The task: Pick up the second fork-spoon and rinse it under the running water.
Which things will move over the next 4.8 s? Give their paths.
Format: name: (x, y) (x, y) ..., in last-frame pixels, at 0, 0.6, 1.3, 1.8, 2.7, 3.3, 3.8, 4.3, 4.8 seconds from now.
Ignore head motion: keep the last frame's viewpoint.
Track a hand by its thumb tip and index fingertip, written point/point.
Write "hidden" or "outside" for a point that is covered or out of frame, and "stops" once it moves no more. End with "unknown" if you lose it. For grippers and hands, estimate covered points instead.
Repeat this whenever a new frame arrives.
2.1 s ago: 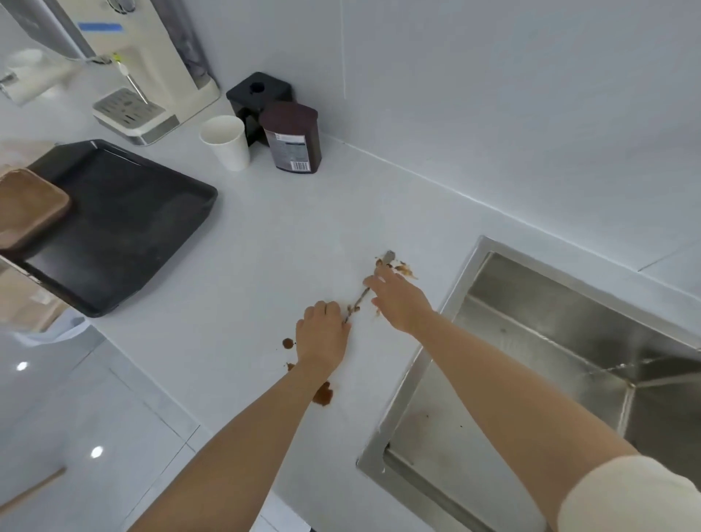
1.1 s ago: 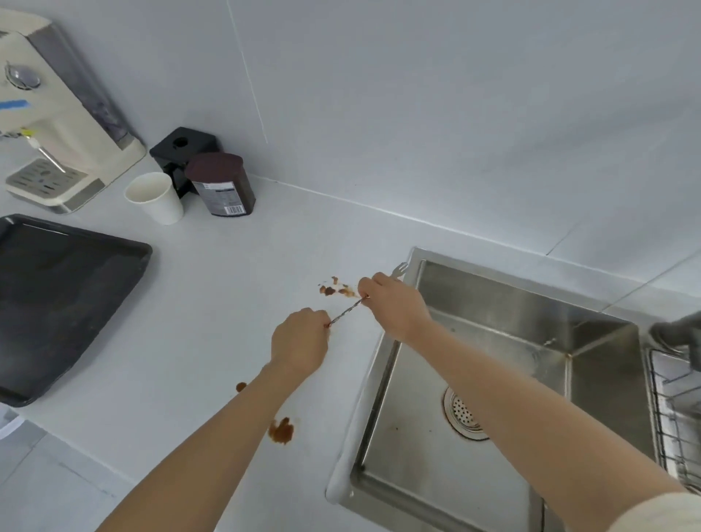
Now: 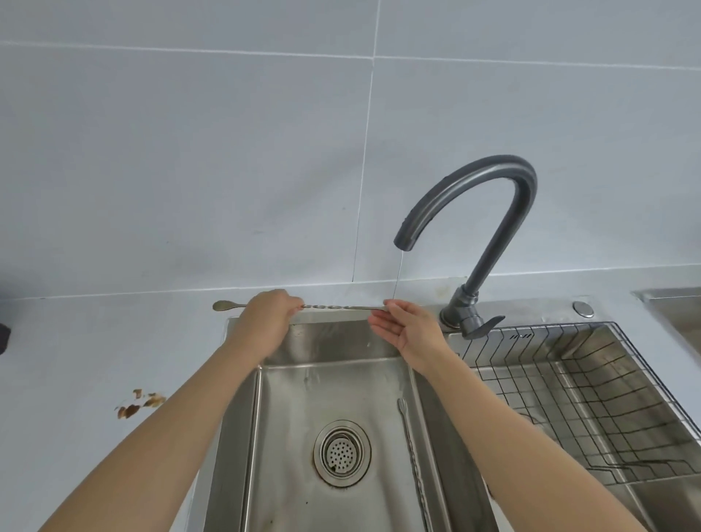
left hand: (288, 299)/(295, 307) (307, 301)/(312, 309) (298, 295)/(303, 298) (302, 302)/(310, 303) (291, 292)/(306, 297) (298, 295)/(313, 298) (298, 297)/(313, 299) (288, 300)/(303, 303) (284, 297)/(301, 298)
right hand: (386, 304)/(383, 304) (396, 301)/(388, 299) (399, 290)/(384, 297) (379, 299)/(384, 302) (397, 293)/(388, 292) (385, 293)/(382, 296) (396, 293)/(399, 292) (379, 292)/(380, 297) (396, 280)/(391, 291)

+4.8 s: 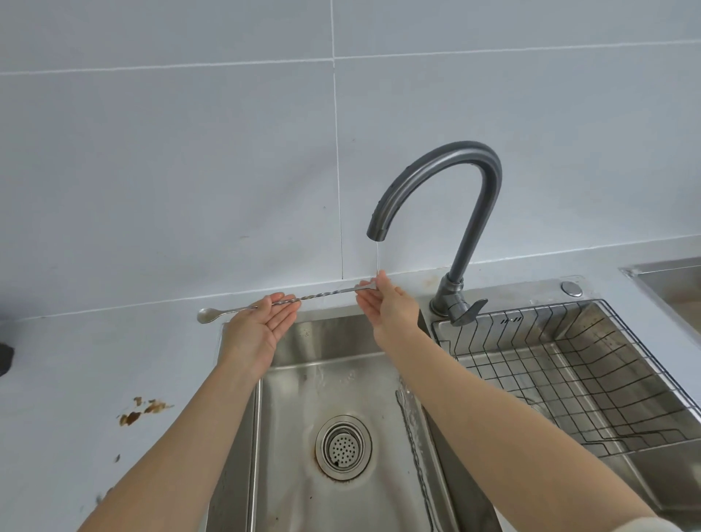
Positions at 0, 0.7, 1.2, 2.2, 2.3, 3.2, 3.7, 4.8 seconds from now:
twisted metal fork-spoon: (291, 301) (322, 285) (322, 288) (349, 285) (350, 282) (353, 279) (365, 285) (388, 306)
left hand: (269, 296)/(285, 295) (297, 281)/(312, 281) (297, 283)/(313, 283) (330, 272)/(344, 276) (330, 268)/(341, 274) (346, 265)/(347, 269) (363, 274)/(365, 271) (383, 280)/(391, 282)
right hand: (376, 271)/(372, 282) (379, 268)/(373, 275) (353, 277)/(361, 280) (384, 283)/(384, 295) (383, 280)/(379, 292) (366, 284)/(364, 295) (370, 287)/(374, 297) (388, 296)/(381, 315)

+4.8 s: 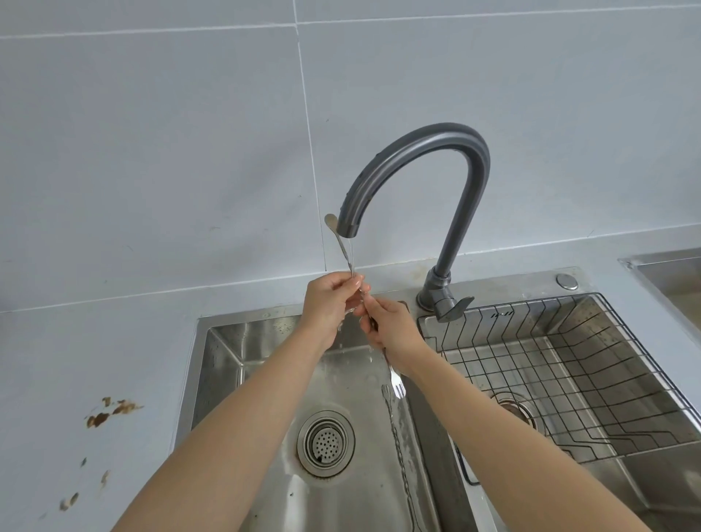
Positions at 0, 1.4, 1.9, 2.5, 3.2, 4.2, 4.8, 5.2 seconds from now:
twisted metal fork-spoon: (365, 305) (365, 325) (367, 324) (369, 339) (370, 352) (373, 352) stops
left hand: (361, 277)/(368, 280) (365, 278)/(362, 283) (361, 284)/(361, 279) (364, 283)/(360, 280) (362, 278)/(356, 274) (348, 256)/(355, 275) (347, 259)/(358, 276) (356, 278)/(354, 279)
right hand: (366, 294)/(356, 315) (365, 317)/(356, 337) (367, 321)/(358, 338) (367, 331)/(360, 351) (369, 339)/(362, 359) (369, 340)/(359, 354) (370, 339)/(362, 345) (369, 341)/(359, 344)

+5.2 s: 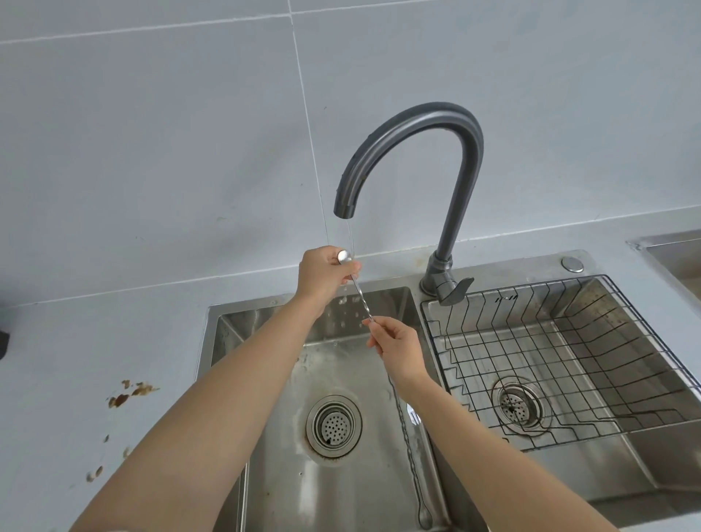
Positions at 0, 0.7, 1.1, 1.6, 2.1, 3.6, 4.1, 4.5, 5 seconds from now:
twisted metal fork-spoon: (378, 332) (380, 333) (378, 339) (375, 327) (374, 307) (357, 284) (345, 268) (325, 240) (344, 302)
left hand: (357, 262)/(355, 261) (364, 252)/(366, 266) (365, 266)/(368, 270) (355, 249)/(370, 275) (358, 242)/(370, 272) (362, 250)/(357, 258) (346, 244)/(349, 247) (323, 212)/(326, 215) (349, 274)/(348, 272)
right hand: (371, 322)/(360, 324) (379, 326)/(369, 325) (376, 326)/(365, 325) (371, 315)/(362, 316) (367, 294)/(358, 301) (361, 272)/(351, 283) (354, 262)/(345, 276) (346, 260)/(335, 265) (360, 328)/(358, 337)

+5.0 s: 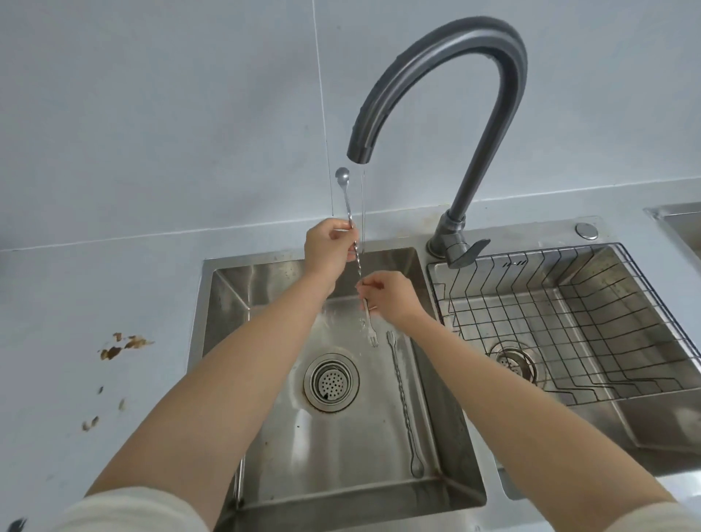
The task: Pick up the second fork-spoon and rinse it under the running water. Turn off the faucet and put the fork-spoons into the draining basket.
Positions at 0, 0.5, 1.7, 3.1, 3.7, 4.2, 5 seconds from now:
twisted metal fork-spoon: (357, 258) (377, 387) (379, 405) stops
left hand: (355, 230)/(355, 228) (373, 362)/(372, 361) (369, 359)/(359, 337) (414, 91)/(424, 40) (363, 162)/(341, 124) (395, 406)/(396, 407) (402, 409)/(404, 413)
right hand: (364, 288)/(362, 297) (386, 408)/(384, 411) (375, 381)/(383, 372) (433, 264)/(483, 225) (428, 291)/(440, 257) (404, 369)/(398, 370) (408, 382)/(406, 380)

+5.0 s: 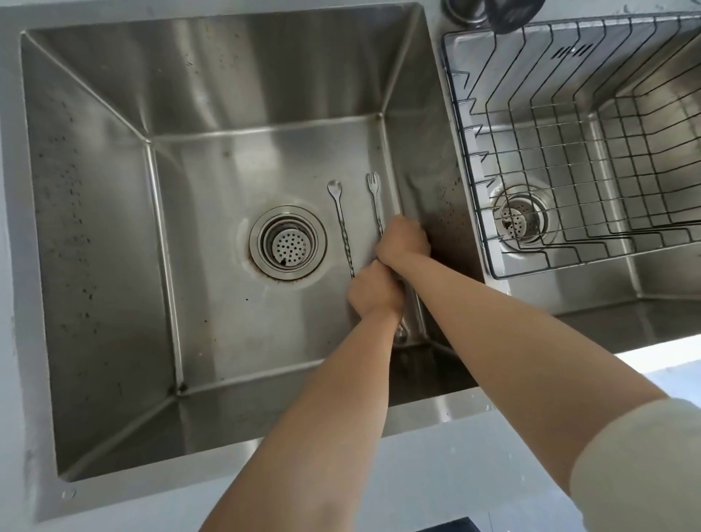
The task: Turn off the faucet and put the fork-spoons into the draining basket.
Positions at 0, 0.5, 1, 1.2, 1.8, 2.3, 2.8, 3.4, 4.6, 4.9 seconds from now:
twisted metal fork-spoon: (352, 267) (352, 267) (352, 267) (352, 267) (352, 267) (352, 267) (352, 267) (352, 267) (345, 250) (325, 221)
twisted metal fork-spoon: (387, 258) (384, 248) (376, 190) (410, 142) outside (632, 196) (601, 211) (605, 222) hidden hidden
left hand: (384, 272)/(386, 276) (380, 268)/(382, 272) (362, 214)/(371, 213) (380, 160)/(387, 154) (677, 84)/(657, 90) (573, 189)/(566, 203) (559, 212)/(546, 222) (377, 222)/(368, 222) (345, 276)/(338, 272) (308, 240)/(313, 236)
right hand: (392, 239)/(389, 237) (381, 239)/(378, 241) (379, 166)/(389, 174) (426, 123)/(449, 129) outside (654, 192)/(634, 197) (636, 198)/(607, 202) (481, 130)/(453, 107) (347, 225)/(330, 230) (360, 171)/(322, 173)

